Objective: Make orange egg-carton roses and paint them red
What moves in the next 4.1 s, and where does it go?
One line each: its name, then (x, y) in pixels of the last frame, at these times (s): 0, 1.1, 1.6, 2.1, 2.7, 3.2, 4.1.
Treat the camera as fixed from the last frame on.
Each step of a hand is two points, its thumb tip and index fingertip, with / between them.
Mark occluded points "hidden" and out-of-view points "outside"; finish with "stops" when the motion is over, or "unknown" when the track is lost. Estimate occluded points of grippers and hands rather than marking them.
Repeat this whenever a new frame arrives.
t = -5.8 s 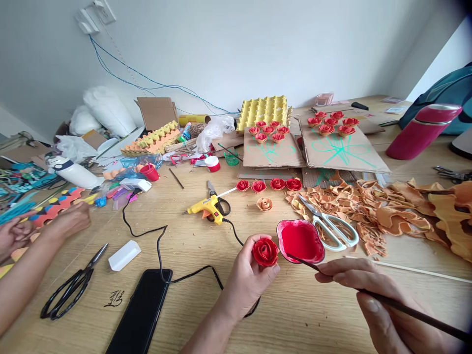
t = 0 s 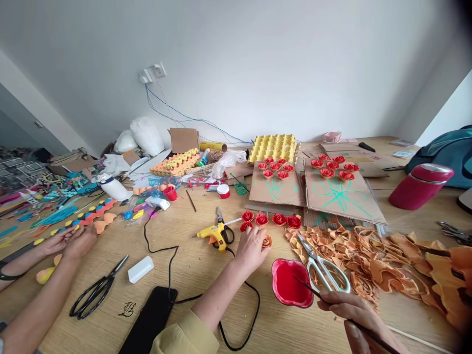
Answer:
orange egg-carton rose: (266, 241) (253, 267) (252, 263) (255, 266) (253, 268) (255, 273) (259, 276)
long dark paintbrush: hidden hidden hidden outside (360, 284) (357, 293) (359, 302)
left hand: (267, 248)/(269, 237) (259, 278)/(256, 257) (260, 277)/(256, 256) (260, 278)/(259, 258) (261, 278)/(256, 257) (264, 281)/(259, 260) (264, 287)/(261, 264)

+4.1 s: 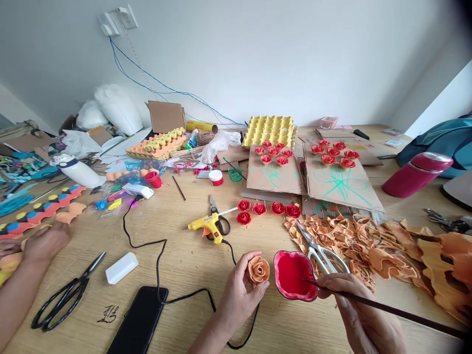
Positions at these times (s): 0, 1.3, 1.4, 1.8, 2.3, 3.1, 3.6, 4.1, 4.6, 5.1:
orange egg-carton rose: (258, 268) (260, 272) (261, 271) (263, 273) (261, 271) (259, 272) (266, 281) stops
long dark paintbrush: (383, 307) (387, 308) (388, 308) (362, 303) (359, 291) (367, 311) (342, 334) (339, 343) (338, 340) (342, 338)
left hand: (266, 282)/(261, 257) (266, 284)/(264, 258) (266, 284)/(263, 258) (266, 284)/(265, 260) (266, 285)/(263, 258) (265, 285)/(263, 259) (275, 293)/(271, 271) (277, 295)/(274, 271) stops
right hand: (339, 298)/(322, 288) (339, 297)/(326, 289) (336, 298)/(322, 290) (326, 298)/(312, 295) (327, 293)/(313, 288) (347, 308)/(333, 300) (323, 325)/(305, 316) (319, 338)/(301, 324) (314, 327)/(298, 316) (318, 327)/(302, 316)

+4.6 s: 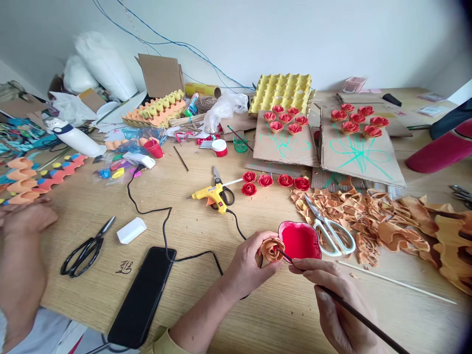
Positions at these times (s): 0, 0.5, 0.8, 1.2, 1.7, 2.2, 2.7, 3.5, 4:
orange egg-carton rose: (272, 249) (272, 249) (272, 249) (272, 249) (272, 249) (270, 248) (269, 247) (267, 242) (266, 240)
long dark paintbrush: (341, 301) (345, 299) (335, 306) (335, 306) (342, 301) (336, 303) (322, 309) (364, 297) (369, 282)
left hand: (279, 261)/(280, 239) (280, 261)/(280, 239) (280, 260)/(280, 239) (279, 260)/(279, 239) (279, 259)/(279, 238) (279, 257)/(278, 237) (277, 256)/(277, 238) (273, 254)/(269, 228) (271, 251)/(269, 230)
right hand: (316, 289)/(301, 279) (321, 289)/(305, 279) (318, 308)/(303, 294) (321, 304)/(305, 292) (317, 290)/(307, 280) (316, 302)/(310, 289) (307, 312)/(298, 293) (332, 282)/(326, 274) (320, 268)/(312, 261)

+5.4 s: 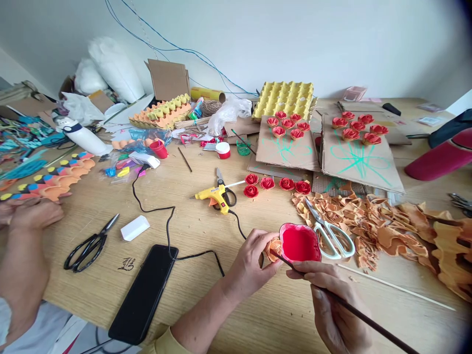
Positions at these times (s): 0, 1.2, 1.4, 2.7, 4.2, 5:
orange egg-carton rose: (274, 249) (271, 246) (268, 245) (267, 239) (275, 252) (270, 247)
long dark paintbrush: (344, 304) (338, 303) (348, 300) (356, 298) (335, 308) (327, 307)
left hand: (279, 259)/(282, 237) (276, 256)/(278, 236) (273, 253)/(273, 232) (269, 250)/(268, 227) (278, 267)/(285, 242) (276, 259)/(280, 238)
right hand: (316, 283)/(305, 282) (320, 296)/(307, 286) (323, 285)/(311, 279) (335, 283)/(323, 277) (317, 300)/(300, 294) (315, 311)/(302, 302)

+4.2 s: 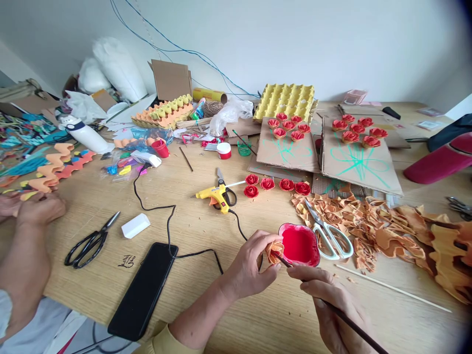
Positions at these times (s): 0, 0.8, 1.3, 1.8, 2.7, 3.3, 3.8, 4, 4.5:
orange egg-carton rose: (274, 252) (269, 247) (268, 243) (270, 245) (274, 249) stops
long dark paintbrush: (332, 306) (324, 305) (375, 285) (358, 272) (330, 303) (344, 301) (355, 296) (355, 295) (351, 301)
left hand: (277, 266)/(285, 241) (275, 258)/(279, 237) (270, 254)/(275, 233) (271, 256)/(278, 236) (277, 262)/(281, 239) (279, 265)/(283, 241) (279, 264)/(283, 242) (279, 265)/(282, 242) (282, 262)/(281, 239)
right hand: (315, 299)/(298, 293) (313, 310)/(300, 300) (326, 273)/(316, 265) (321, 267)/(309, 261) (317, 304)/(302, 294) (327, 299)/(313, 292) (338, 285)/(324, 283) (338, 286)/(324, 284) (336, 295)/(323, 291)

